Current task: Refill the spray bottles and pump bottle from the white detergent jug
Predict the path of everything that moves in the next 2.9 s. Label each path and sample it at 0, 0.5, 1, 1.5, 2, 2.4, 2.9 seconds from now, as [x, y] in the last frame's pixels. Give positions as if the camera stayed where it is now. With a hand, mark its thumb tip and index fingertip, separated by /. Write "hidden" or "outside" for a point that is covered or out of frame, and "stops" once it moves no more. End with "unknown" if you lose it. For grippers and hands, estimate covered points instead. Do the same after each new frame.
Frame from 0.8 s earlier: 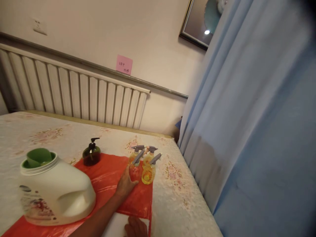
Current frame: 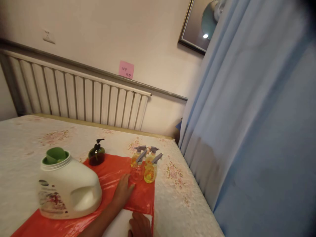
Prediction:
left hand: [132, 184]/[132, 175] outside/[92, 234] outside outside outside outside outside

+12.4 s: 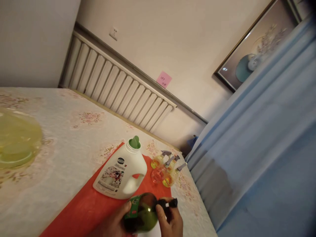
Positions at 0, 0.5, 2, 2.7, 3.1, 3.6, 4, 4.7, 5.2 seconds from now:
black pump head with tube: [167, 204] [164, 202] [164, 203] [164, 202] [164, 201] [165, 203] [165, 203] [184, 198] [193, 197]
right hand: [158, 202]/[159, 202] [158, 209]/[163, 195] [157, 205]/[164, 192] [157, 204]/[163, 194] [158, 205]/[164, 195] [157, 205]/[162, 198] [156, 205]/[162, 195] [179, 200]/[183, 191] [189, 197]/[192, 191]

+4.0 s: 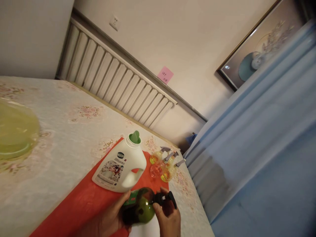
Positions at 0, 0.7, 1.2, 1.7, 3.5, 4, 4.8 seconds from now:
dark green pump bottle: [139, 207] [139, 204] [139, 204] [139, 204] [138, 201] [140, 199] [135, 214]
black pump head with tube: [164, 197] [183, 193] [192, 192] [197, 191] [160, 186] [157, 187] [153, 190]
left hand: [132, 190]/[144, 195] [133, 188]/[145, 191] [133, 188]/[145, 192] [132, 188]/[144, 191] [131, 186]/[143, 195] [131, 188]/[144, 192] [131, 229]/[143, 192]
right hand: [155, 199]/[161, 190] [178, 195]/[181, 187] [188, 192]/[191, 186] [194, 191]/[196, 187] [155, 187]/[157, 181] [152, 212]/[153, 190] [137, 226]/[144, 194]

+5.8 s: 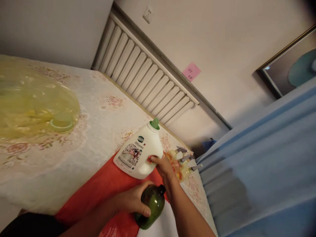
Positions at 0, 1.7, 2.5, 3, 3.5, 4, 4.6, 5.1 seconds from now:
dark green pump bottle: [150, 206] hidden [150, 189] stops
white detergent jug with green spout: [141, 153] [205, 227] outside outside [211, 234] [212, 232] [213, 232] [213, 229]
right hand: [150, 159]/[151, 153] [221, 209]/[218, 217] [221, 220]/[213, 223] [215, 214]/[210, 218] [211, 210]/[208, 214] [211, 206]/[206, 209] [210, 204]/[206, 207] [210, 203]/[204, 203]

